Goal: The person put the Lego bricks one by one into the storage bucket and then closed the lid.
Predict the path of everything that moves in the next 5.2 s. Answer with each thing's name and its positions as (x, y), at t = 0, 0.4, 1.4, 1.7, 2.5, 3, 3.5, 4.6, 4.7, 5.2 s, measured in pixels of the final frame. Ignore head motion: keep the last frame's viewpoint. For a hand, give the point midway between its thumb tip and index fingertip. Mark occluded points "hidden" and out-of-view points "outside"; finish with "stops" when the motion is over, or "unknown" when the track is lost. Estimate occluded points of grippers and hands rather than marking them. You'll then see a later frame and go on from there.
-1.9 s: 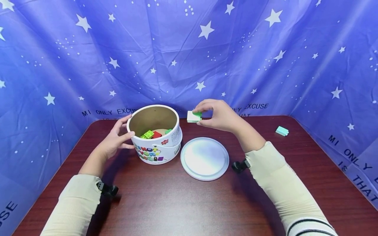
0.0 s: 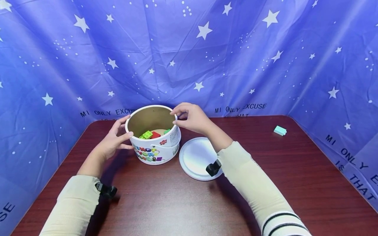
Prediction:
right hand: (174, 118) (187, 121) (216, 122) (225, 122) (248, 124) (263, 125) (275, 126) (288, 130) (288, 131) (285, 132)

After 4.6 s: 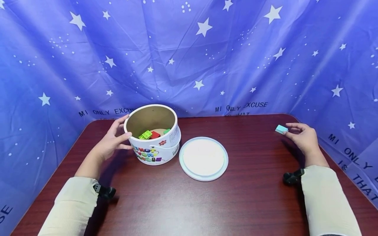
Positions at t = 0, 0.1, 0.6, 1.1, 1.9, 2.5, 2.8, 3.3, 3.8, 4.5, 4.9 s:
light blue Lego brick: (282, 130) (282, 130) (282, 130) (281, 130) (275, 128) (268, 127) (263, 126) (251, 125) (240, 125) (225, 125) (214, 125)
right hand: (290, 129) (290, 130) (287, 131) (288, 131) (283, 130) (276, 128) (270, 128) (259, 126) (247, 127) (232, 127) (220, 127)

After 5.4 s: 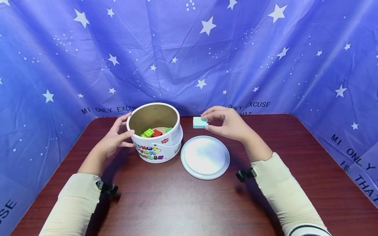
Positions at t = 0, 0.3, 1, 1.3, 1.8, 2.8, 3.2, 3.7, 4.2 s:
light blue Lego brick: (200, 123) (191, 120) (172, 118) (169, 117) hidden hidden hidden hidden hidden
left hand: (134, 122) (134, 122) (134, 122) (134, 122) (134, 122) (132, 124) (132, 131) (140, 150) (164, 170)
right hand: (206, 124) (196, 121) (177, 118) (174, 116) (175, 113) (197, 123) (212, 128) (227, 136) (231, 137)

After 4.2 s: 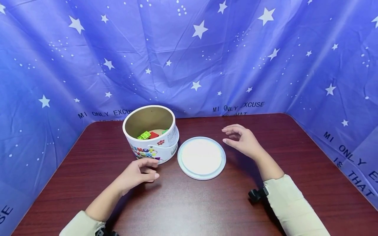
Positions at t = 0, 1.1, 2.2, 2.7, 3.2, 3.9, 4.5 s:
round white bucket lid: (201, 158) (202, 158) (213, 156) (215, 155) (214, 154) (201, 152) (185, 143)
left hand: (160, 171) (185, 168) (195, 155) (194, 156) (190, 154) (173, 152) (157, 147)
right hand: (226, 137) (224, 147) (235, 148) (240, 145) (241, 143) (234, 144) (219, 133)

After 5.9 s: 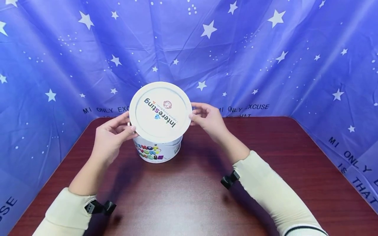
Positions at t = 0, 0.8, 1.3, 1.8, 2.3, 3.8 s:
round white bucket lid: (161, 112) (153, 119) stops
right hand: (191, 110) (178, 117) (179, 116) (175, 118) (175, 120) (179, 123)

